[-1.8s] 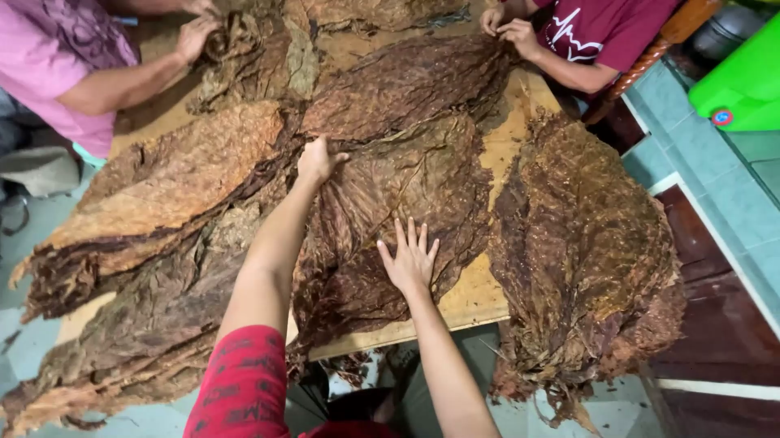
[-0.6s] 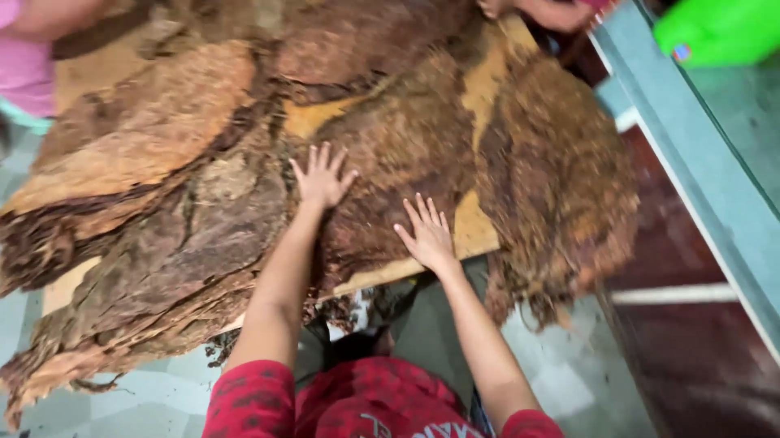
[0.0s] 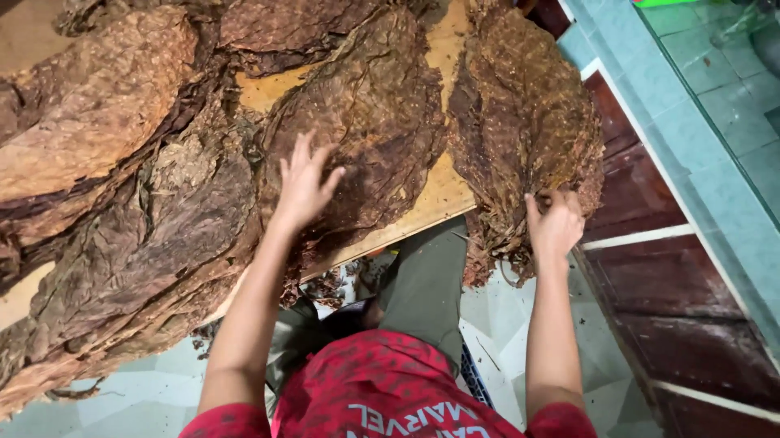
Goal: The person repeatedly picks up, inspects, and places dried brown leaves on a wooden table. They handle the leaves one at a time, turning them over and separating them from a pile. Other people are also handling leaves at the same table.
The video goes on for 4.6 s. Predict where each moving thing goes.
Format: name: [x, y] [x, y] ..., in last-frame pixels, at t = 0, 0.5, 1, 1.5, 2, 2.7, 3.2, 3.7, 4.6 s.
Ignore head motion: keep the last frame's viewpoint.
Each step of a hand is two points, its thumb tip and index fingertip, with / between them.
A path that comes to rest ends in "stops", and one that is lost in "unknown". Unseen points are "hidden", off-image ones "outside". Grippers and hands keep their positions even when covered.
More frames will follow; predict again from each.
large speckled brown tobacco leaf: [530, 109] [522, 111] [524, 109] [527, 114] [493, 129] [375, 96] [346, 129] [274, 113] [85, 74]
left hand: [343, 174]/[339, 149] [396, 232]/[402, 218] [518, 234]/[500, 204] [478, 230]/[483, 222] [388, 293]/[393, 274] [256, 232]/[270, 212] [278, 230]/[287, 220] [113, 176]/[112, 161] outside
right hand: [529, 196]/[543, 196] [588, 155]/[585, 157] [581, 167]/[576, 167] [541, 206]/[529, 203] [507, 157]/[495, 150] [418, 139]/[437, 97] [391, 157]/[419, 142] [360, 92]/[363, 67] [135, 118]/[155, 90]

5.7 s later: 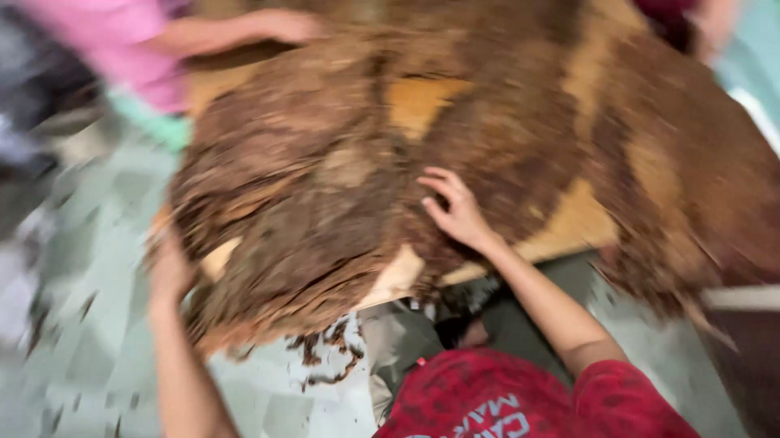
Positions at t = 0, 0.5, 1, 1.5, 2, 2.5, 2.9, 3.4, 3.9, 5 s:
small orange-brown tobacco leaf: [695, 170] [716, 149] [653, 180] [582, 242] [462, 228] [355, 38] [285, 106] [292, 123] stops
small speckled brown tobacco leaf: hidden hidden [723, 152] [723, 152] [723, 152] [723, 152] [723, 152] [723, 152] [704, 158] [591, 205]
left hand: [192, 267]/[172, 228] [323, 211]/[310, 199] [567, 221]/[529, 201] [537, 294]/[560, 260] [352, 245]/[375, 231] [254, 85]/outside [231, 152]/[213, 104] [218, 152]/[191, 100] [391, 212]/[399, 184] [522, 239]/[526, 209]
right hand: [427, 202]/[418, 182] [720, 245]/[730, 248] [541, 289]/[545, 289] [650, 222]/[592, 220] [548, 197]/[554, 184] [537, 208]/[536, 198] [537, 206]/[538, 196] [535, 201]/[536, 188] [684, 251]/[687, 249] [522, 299]/[518, 298]

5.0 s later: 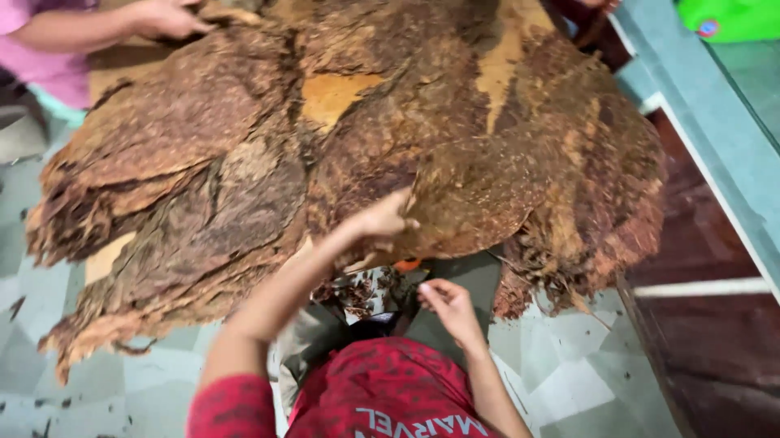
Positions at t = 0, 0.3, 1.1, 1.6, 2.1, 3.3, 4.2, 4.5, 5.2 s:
small speckled brown tobacco leaf: [481, 195] [410, 148] [187, 92] outside outside [183, 105] stops
long dark brown tobacco leaf: [597, 158] [597, 158] [597, 158] [597, 158] [597, 158] [606, 156] [606, 165] [599, 161] [614, 169]
left hand: [419, 227]/[425, 199] [320, 122]/[320, 124] [102, 128]/[77, 141] outside outside [170, 147]/[141, 122] [492, 236]/[477, 251] [473, 228]/[475, 246] [501, 214]/[488, 205]
right hand: [422, 287]/[420, 287] [448, 285]/[447, 282] [424, 274]/[424, 275] [418, 261]/[419, 259] [431, 268]/[433, 265] [590, 254]/[619, 254] [518, 242]/[520, 235] [492, 226]/[492, 214] [511, 222]/[510, 215]

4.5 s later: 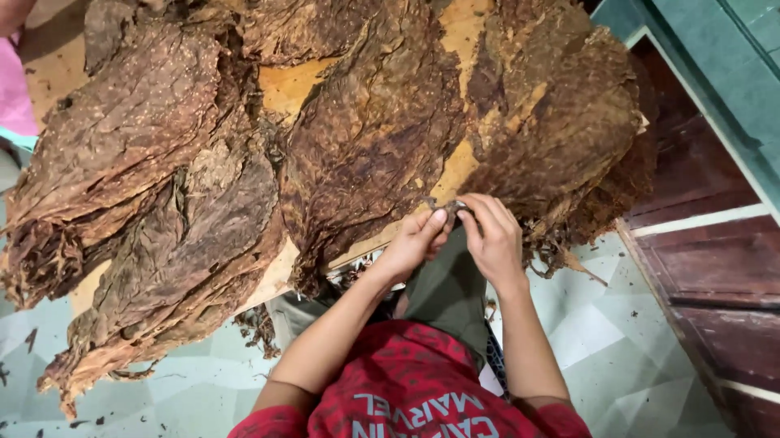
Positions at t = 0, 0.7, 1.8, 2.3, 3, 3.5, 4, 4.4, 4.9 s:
long dark brown tobacco leaf: [561, 128] [570, 135] [566, 154] [564, 118] [497, 178] [308, 89] [132, 96] [130, 119] [130, 119]
spotted tan tobacco leaf: hidden hidden hidden hidden hidden [535, 141] [535, 141] [533, 118] [489, 155]
left hand: [444, 211]/[449, 230] [465, 198]/[451, 190] [419, 266]/[395, 271] [382, 302]/[372, 297] [393, 239]/[404, 232] [186, 33]/[185, 22] [31, 132]/outside [159, 90]/[143, 85] [426, 212]/[425, 214]
right hand: [460, 209]/[458, 197] [476, 204]/[476, 197] [432, 271]/[437, 273] [517, 233]/[512, 231] [485, 244]/[476, 240] [409, 247]/[411, 228] [454, 250]/[460, 238] [477, 232]/[502, 220] [406, 273]/[399, 255]

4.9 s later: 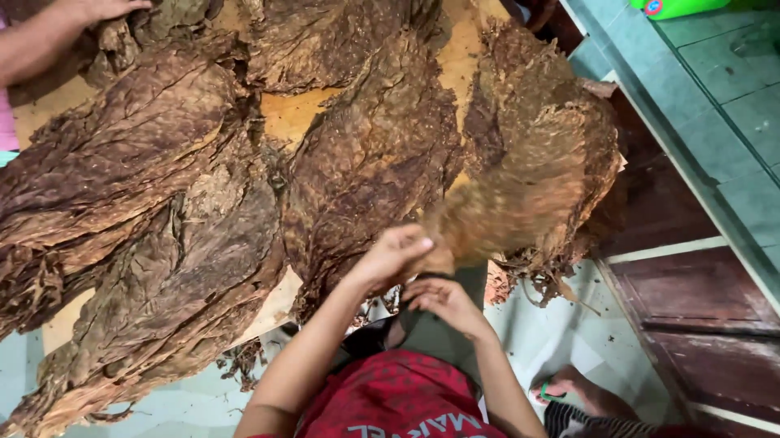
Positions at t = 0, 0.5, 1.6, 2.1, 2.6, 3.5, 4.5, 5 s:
spotted tan tobacco leaf: [518, 195] [305, 180] [195, 265] stops
oval dark brown tobacco leaf: hidden [552, 148] [552, 148] [562, 134] [532, 172] [486, 160] [406, 155] [142, 136]
left hand: [437, 241]/[436, 243] [175, 202]/[181, 190] [226, 191]/[212, 179] [351, 231]/[357, 225] [456, 237]/[456, 244] [420, 230]/[412, 221] [304, 125]/[317, 120] outside
right hand: [414, 301]/[406, 283] [450, 279]/[447, 269] [561, 272]/[567, 268] [598, 238]/[601, 238] [466, 267]/[478, 270] [454, 248]/[460, 248] [463, 250]/[466, 247] [485, 259]/[492, 236]

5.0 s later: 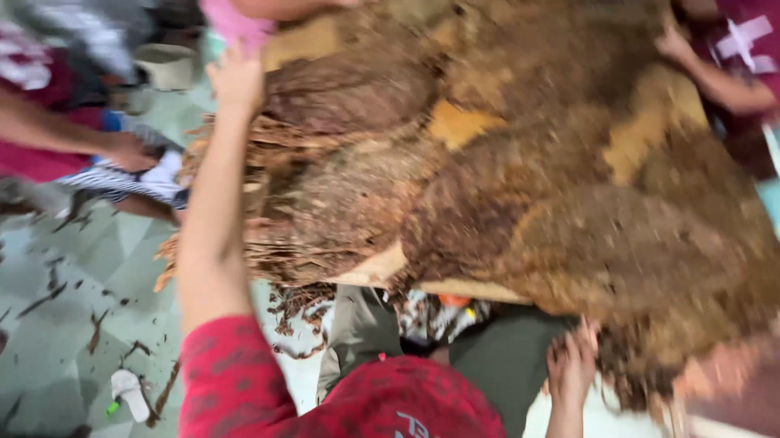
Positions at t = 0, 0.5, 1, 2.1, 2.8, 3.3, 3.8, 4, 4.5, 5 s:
olive-brown tobacco leaf with holes: [622, 249] [619, 249] [610, 283] [534, 172] [527, 196] stops
olive-tan tobacco leaf: hidden hidden hidden [720, 267] [720, 267] [733, 281] [652, 289] [624, 284] [586, 183] [520, 177]
left hand: [252, 76]/[256, 40] [490, 281]/[493, 265] [471, 339]/[500, 293] [426, 242]/[432, 214] [454, 252]/[457, 237] [559, 336]/[570, 349] [513, 313]/[538, 255] [475, 300]/[494, 283] [452, 260]/[447, 199] [426, 189]/[430, 161]
right hand: [568, 336]/[586, 319] [561, 340]/[567, 341] [660, 355]/[627, 334] [546, 223]/[574, 203] [621, 378]/[624, 379] [589, 373]/[586, 381] [584, 360]/[577, 338] [625, 342]/[638, 350] [662, 170]/[728, 164] [520, 233]/[574, 222]

